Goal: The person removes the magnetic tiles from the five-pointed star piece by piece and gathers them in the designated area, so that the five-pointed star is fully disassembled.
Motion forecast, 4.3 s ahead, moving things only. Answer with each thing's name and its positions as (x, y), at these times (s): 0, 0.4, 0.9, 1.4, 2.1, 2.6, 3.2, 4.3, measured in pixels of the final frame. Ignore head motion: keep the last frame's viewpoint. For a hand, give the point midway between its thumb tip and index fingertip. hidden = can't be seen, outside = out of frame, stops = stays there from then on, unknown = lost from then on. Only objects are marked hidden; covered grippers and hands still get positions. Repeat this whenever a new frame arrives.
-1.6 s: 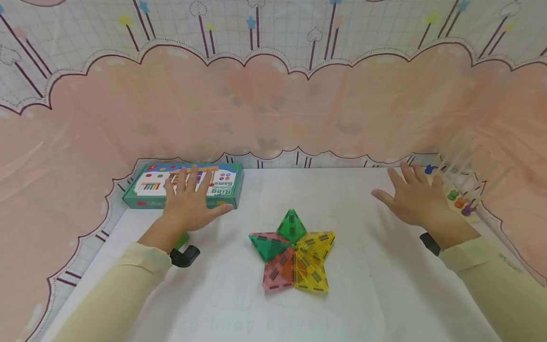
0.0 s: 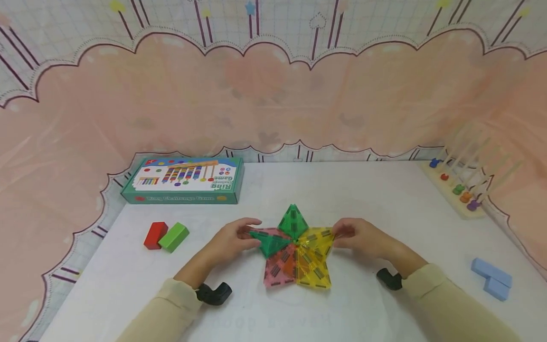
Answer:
yellow triangular tile: (320, 242) (320, 241) (324, 244) (372, 221) (402, 201) (403, 196) (404, 189) (404, 189)
right hand: (326, 239) (324, 239) (329, 241) (373, 204) (396, 194) unknown

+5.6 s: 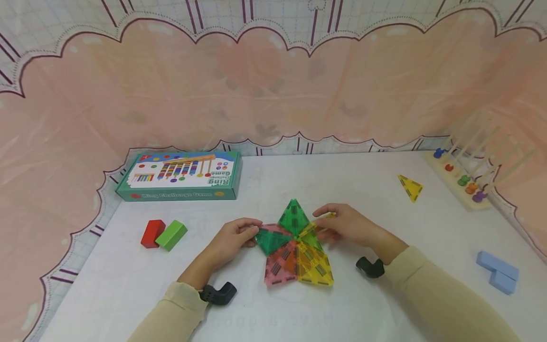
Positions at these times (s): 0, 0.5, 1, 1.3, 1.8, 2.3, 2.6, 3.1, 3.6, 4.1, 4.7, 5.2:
yellow triangular tile: (315, 226) (307, 230) (309, 230) (334, 225) (379, 198) (387, 188) stops
pink triangular tile: (273, 263) (273, 263) (273, 263) (273, 263) (273, 263) (273, 263) (273, 263) (273, 263) (273, 263) (262, 253) stops
left hand: (254, 227) (254, 227) (255, 227) (255, 227) (254, 227) (255, 227) (254, 226) (255, 227) (255, 226) (254, 214) (258, 216) (259, 217)
right hand: (308, 219) (307, 224) (310, 225) (328, 220) (371, 190) (384, 191) (386, 188) (389, 187) (333, 194) (297, 214) (292, 212) (293, 210)

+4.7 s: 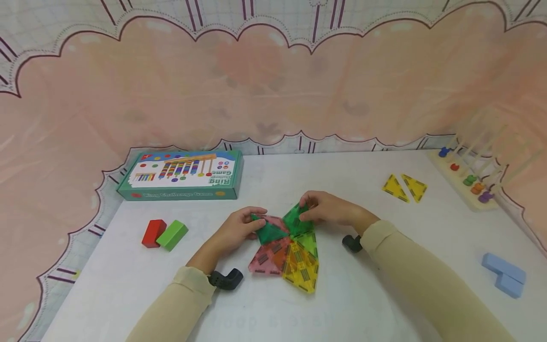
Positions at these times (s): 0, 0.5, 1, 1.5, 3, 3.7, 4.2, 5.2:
green triangular tile: (303, 221) (306, 221) (327, 215) (378, 216) (440, 216) (435, 214) stops
green triangular tile: (291, 218) (294, 219) (294, 219) (294, 219) (294, 219) (294, 219) (290, 212) (374, 218)
right hand: (294, 213) (294, 211) (315, 202) (365, 198) (432, 218) (316, 214) (283, 218) (366, 218)

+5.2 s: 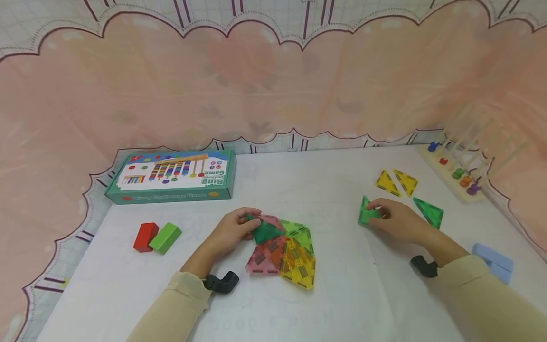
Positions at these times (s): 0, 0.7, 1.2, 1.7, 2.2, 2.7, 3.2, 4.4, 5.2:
green triangular tile: (368, 214) (404, 220) (409, 218) stops
pink triangular tile: (271, 220) (271, 220) (271, 220) (271, 220) (270, 219) (277, 217) (280, 218) (299, 227) (328, 214)
green triangular tile: (265, 231) (265, 231) (265, 231) (265, 231) (264, 229) (268, 226) (269, 225) (286, 222) (290, 224)
pink triangular tile: (258, 252) (258, 252) (258, 252) (258, 252) (258, 252) (258, 247) (253, 244) (268, 225) (269, 224)
left hand: (255, 218) (254, 217) (255, 217) (255, 217) (250, 216) (252, 212) (249, 248) (255, 222) (255, 222)
right hand: (359, 214) (395, 216) (394, 214) (386, 196) (305, 220) (304, 239) (298, 239) (288, 215) (319, 197)

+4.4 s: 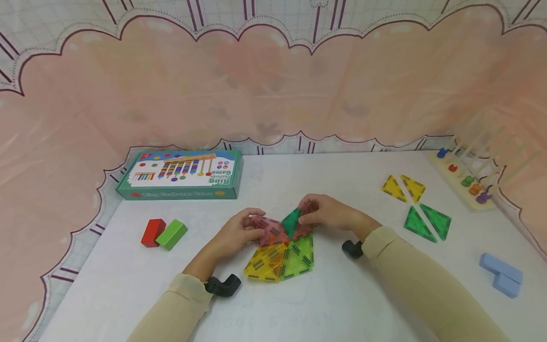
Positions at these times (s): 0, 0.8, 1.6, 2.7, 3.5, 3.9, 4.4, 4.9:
pink triangular tile: (303, 228) (333, 217) (362, 207) (356, 179) (362, 175) stops
green triangular tile: (291, 223) (295, 225) (295, 225) (295, 225) (295, 225) (294, 225) (292, 219) (295, 206)
right hand: (293, 216) (324, 200) (352, 198) (354, 183) (342, 183) (299, 224) (284, 225) (288, 216)

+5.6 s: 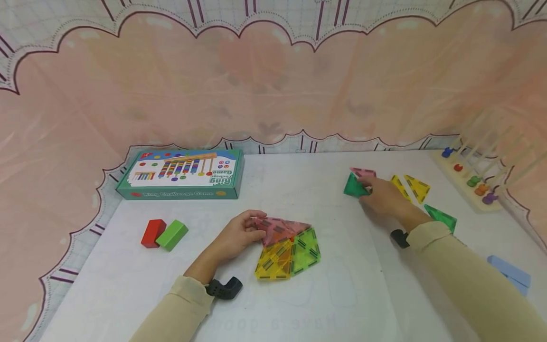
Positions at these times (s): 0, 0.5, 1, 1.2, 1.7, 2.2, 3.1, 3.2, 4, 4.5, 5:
magnetic tile star: (287, 246) (287, 246) (288, 247) (288, 246) (286, 248) (282, 255) (281, 260) (281, 259) (289, 259) stops
pink triangular tile: (284, 225) (284, 224) (284, 225) (285, 224) (285, 225) (287, 230) (285, 233) (285, 232) (296, 226) (336, 216) (391, 213)
right hand: (351, 190) (352, 185) (314, 218) (307, 229) (306, 240) (298, 244) (279, 233) (279, 233) (289, 226) (329, 209) (382, 203)

